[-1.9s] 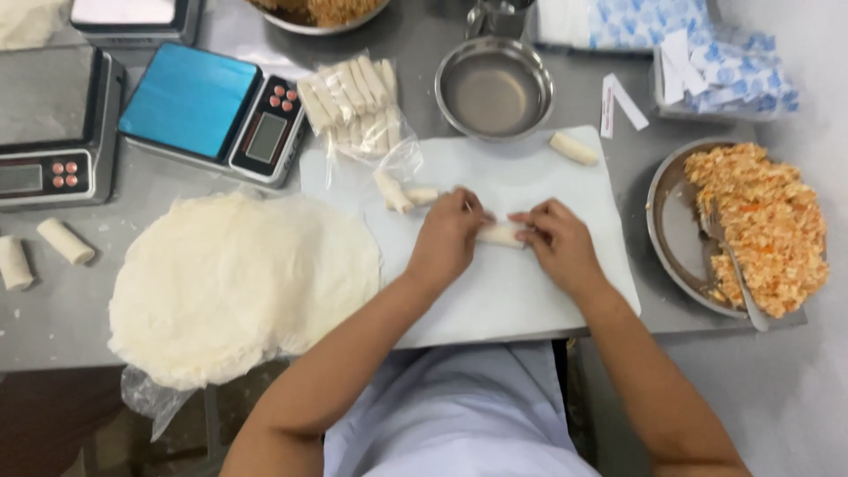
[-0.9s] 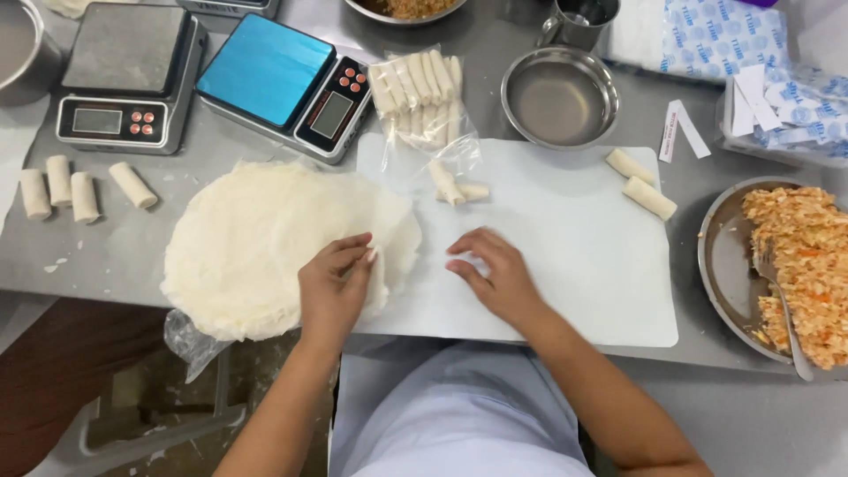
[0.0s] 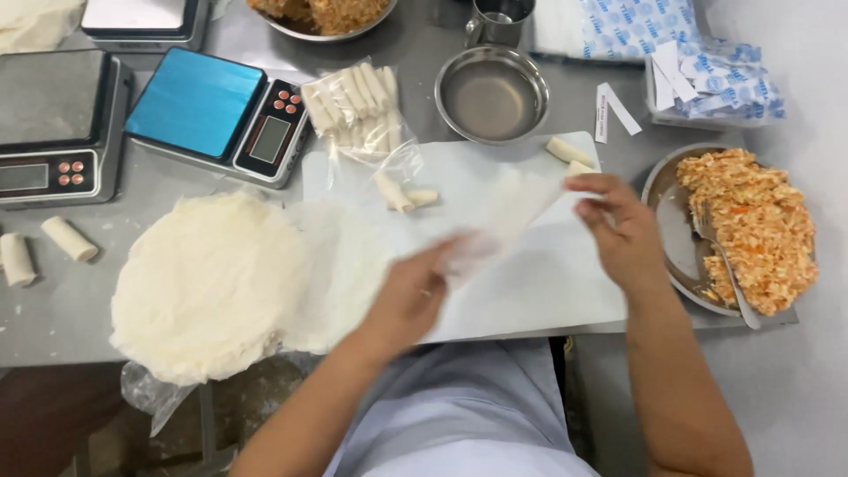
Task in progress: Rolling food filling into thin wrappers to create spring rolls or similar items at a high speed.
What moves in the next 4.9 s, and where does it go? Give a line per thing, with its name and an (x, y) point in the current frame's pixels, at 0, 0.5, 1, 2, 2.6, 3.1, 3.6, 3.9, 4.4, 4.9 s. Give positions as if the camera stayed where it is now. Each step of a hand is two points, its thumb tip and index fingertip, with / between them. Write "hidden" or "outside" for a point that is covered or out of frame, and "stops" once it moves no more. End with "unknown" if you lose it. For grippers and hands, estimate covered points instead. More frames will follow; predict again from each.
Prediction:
spring roll wrapper: (504, 219) (515, 259) (496, 259) (492, 262) (499, 237) (503, 251) (472, 245) (486, 234) (487, 237) (487, 241)
metal fork: (727, 269) (712, 242) (757, 293) (555, 272) (681, 254) (719, 271) stops
left hand: (446, 271)/(471, 232) (481, 282)/(478, 254) (502, 338)/(514, 291) (483, 330)/(476, 326) (472, 228)/(466, 210) (476, 272)/(487, 266) (446, 281)/(452, 270) (489, 311)/(507, 267) (491, 318)/(502, 269) (502, 342)/(501, 265)
right hand: (572, 202)/(568, 187) (702, 268)/(728, 279) (776, 336)/(762, 306) (584, 289)/(572, 301) (687, 261)/(680, 286) (532, 257)/(555, 250) (490, 286)/(478, 269) (534, 220)/(512, 237) (493, 241)/(489, 197) (512, 258)/(518, 205)

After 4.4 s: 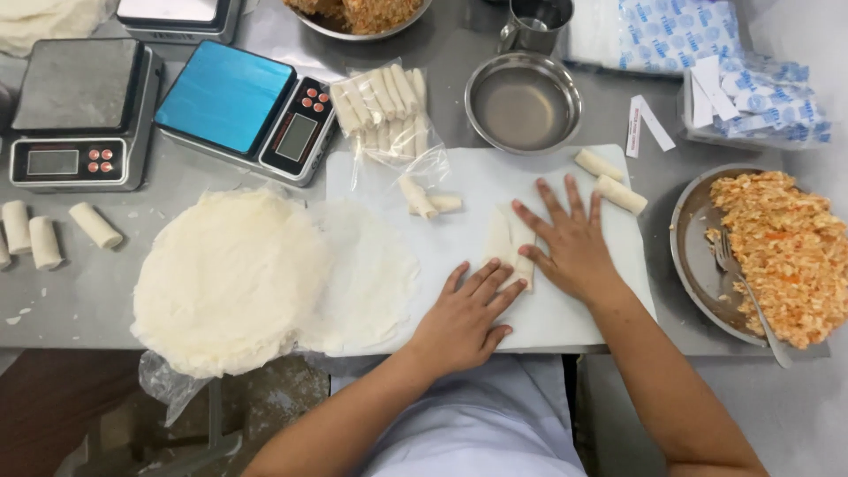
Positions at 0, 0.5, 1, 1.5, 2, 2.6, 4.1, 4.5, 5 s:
spring roll wrapper: (510, 248) (510, 253) (511, 248) (512, 253) (515, 232) (514, 266) (606, 213) stops
spring roll wrapper: (363, 276) (363, 276) (363, 276) (363, 276) (363, 276) (363, 276) (498, 284) (520, 288) (511, 279)
metal fork: (751, 298) (751, 298) (751, 298) (751, 298) (751, 298) (751, 298) (751, 298) (732, 275) (763, 274)
left hand: (509, 331)/(524, 281) (521, 357)/(523, 278) (498, 276)/(504, 243) (504, 259)/(504, 249) (487, 242)/(498, 214) (512, 270)/(512, 223) (425, 311)/(411, 259) (503, 334)/(490, 340) (506, 298)/(510, 255)
right hand: (515, 252)/(513, 206) (534, 271)/(542, 216) (520, 279)/(523, 254) (525, 257)/(522, 246) (522, 245)/(528, 222) (506, 276)/(515, 251) (548, 254)/(551, 206) (737, 307)/(751, 304) (765, 307)/(760, 275)

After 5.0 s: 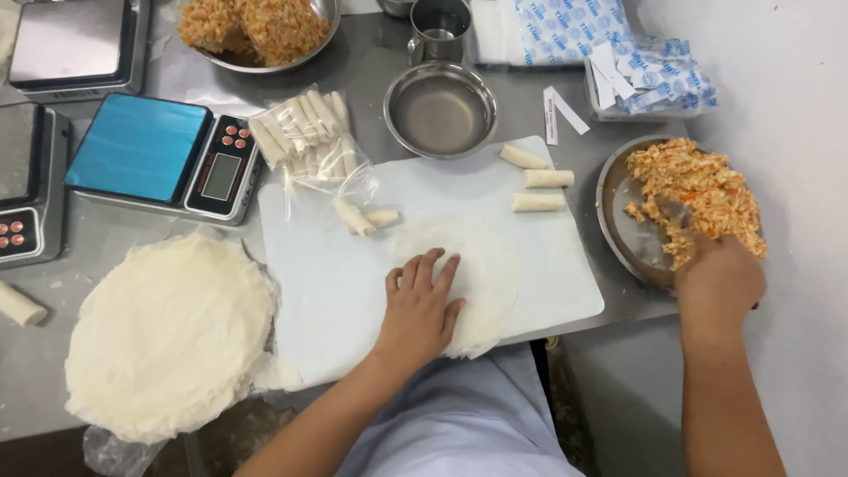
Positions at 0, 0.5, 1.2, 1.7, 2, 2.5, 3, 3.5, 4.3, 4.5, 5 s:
spring roll wrapper: (538, 201) (538, 201) (538, 201) (520, 200) (542, 198) stops
spring roll wrapper: (460, 281) (460, 281) (459, 252) (460, 273) (452, 281) (444, 272) (441, 265) (442, 267) (445, 270) (446, 267) (446, 258)
metal fork: (689, 236) (646, 260) (653, 229) (639, 247) stops
left hand: (459, 301)/(455, 259) (435, 327)/(445, 297) (439, 256)/(442, 226) (458, 310)/(469, 292) (454, 325)/(465, 297) (429, 315)/(444, 291) (439, 319)/(449, 291) (462, 341)/(463, 289) (461, 342)/(451, 283) (433, 311)/(446, 280) (428, 274)/(434, 264)
right hand: (699, 266)/(690, 238) (654, 262)/(646, 253) (658, 244)/(658, 229) (513, 212)/(510, 206) (506, 278)/(512, 283) (477, 282)/(484, 287) (461, 299)/(458, 291) (450, 256)/(438, 213) (513, 325)/(487, 286) (464, 303)/(458, 284) (461, 271)/(455, 260)

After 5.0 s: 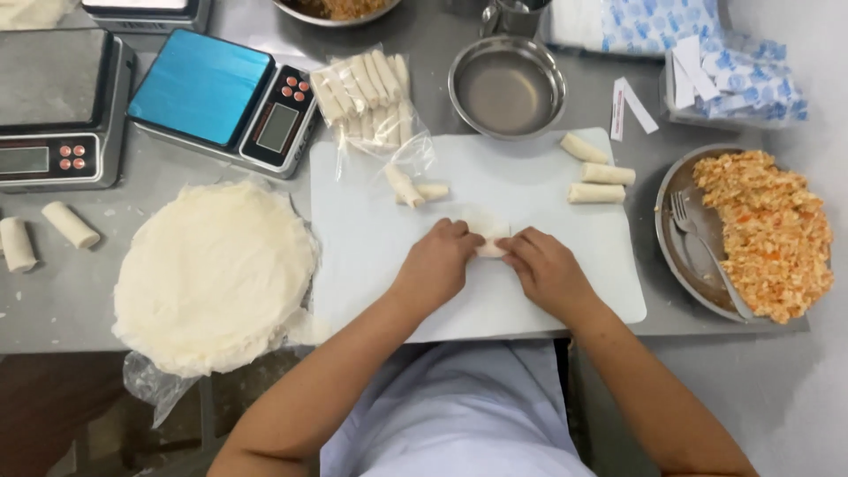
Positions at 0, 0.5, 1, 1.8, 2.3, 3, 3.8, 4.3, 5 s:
spring roll wrapper: (489, 240) (495, 237) (512, 222) (559, 166) stops
spring roll wrapper: hidden hidden hidden (247, 284) (266, 293) (497, 264) stops
metal fork: (710, 256) (710, 256) (710, 256) (710, 256) (710, 256) (710, 256) outside (823, 273) (743, 273)
left hand: (470, 253)/(477, 244) (458, 247)/(475, 227) (441, 266)/(442, 235) (265, 260)/(264, 256) (193, 254)/(206, 240) (484, 295)/(497, 282) (690, 278)/(695, 258) (689, 263)/(690, 232) (582, 286)/(600, 250)
right hand: (505, 256)/(500, 243) (501, 244)/(503, 230) (502, 237)/(513, 217) (297, 312)/(268, 272) (363, 266)/(351, 179) (676, 262)/(678, 276) outside (847, 328)/(829, 290) (766, 320)/(742, 283)

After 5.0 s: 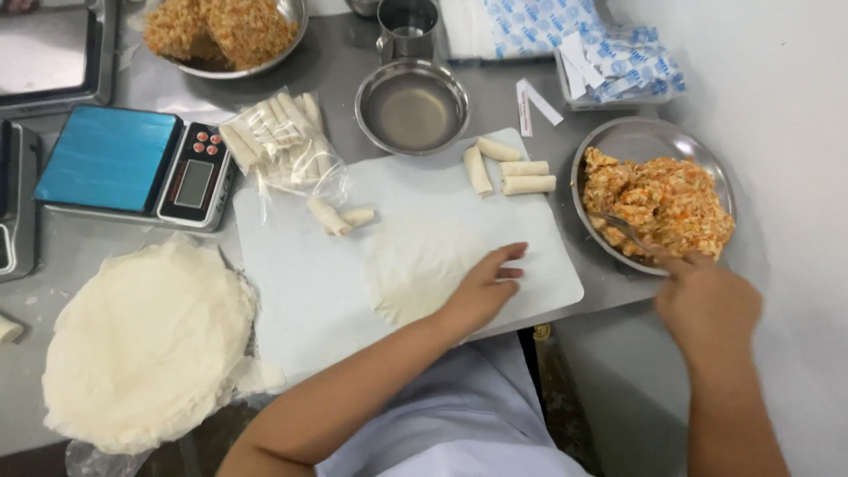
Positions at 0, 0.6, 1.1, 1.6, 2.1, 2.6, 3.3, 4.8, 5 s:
spring roll wrapper: (427, 265) (427, 265) (422, 283) (434, 253) (432, 261) (436, 262) (406, 252) (414, 270) (413, 269)
metal fork: (644, 244) (493, 282) (487, 294) (643, 252) (621, 268) stops
left hand: (512, 283)/(524, 246) (416, 335)/(421, 332) (418, 334)/(409, 335) (398, 259)/(404, 215) (413, 298)/(441, 275) (402, 287)/(419, 273) (395, 302)/(408, 275) (389, 306)/(403, 289) (387, 288)/(398, 276)
right hand: (681, 281)/(656, 251) (523, 298)/(518, 314) (524, 298)/(510, 292) (673, 272)/(664, 252) (569, 221)/(574, 229) (459, 269)/(485, 258) (427, 276)/(425, 272) (435, 300)/(423, 286) (427, 278)/(427, 269)

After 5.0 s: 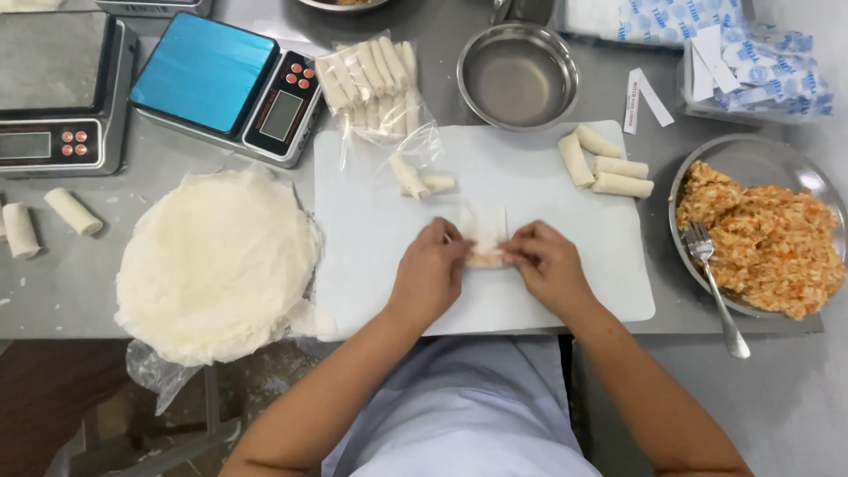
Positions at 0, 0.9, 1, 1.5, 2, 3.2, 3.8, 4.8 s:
spring roll wrapper: (486, 242) (491, 210) (490, 202) (407, 227) (370, 202) stops
spring roll wrapper: hidden hidden hidden (223, 254) (375, 259) (514, 273) (508, 270) (511, 246)
metal fork: (717, 290) (717, 290) (717, 290) (717, 290) (717, 290) (710, 273) (572, 304) (702, 276)
left hand: (459, 257)/(472, 247) (464, 227)/(471, 197) (476, 218)/(469, 176) (300, 281)/(278, 238) (318, 233)/(332, 216) (494, 295)/(482, 222) (489, 328)/(479, 322) (478, 289)/(495, 272)
right hand: (502, 255)/(504, 246) (504, 215)/(505, 202) (491, 226)/(502, 183) (394, 255)/(388, 208) (448, 282)/(421, 161) (722, 313)/(718, 288) (611, 324)/(583, 305) (542, 275)/(580, 305)

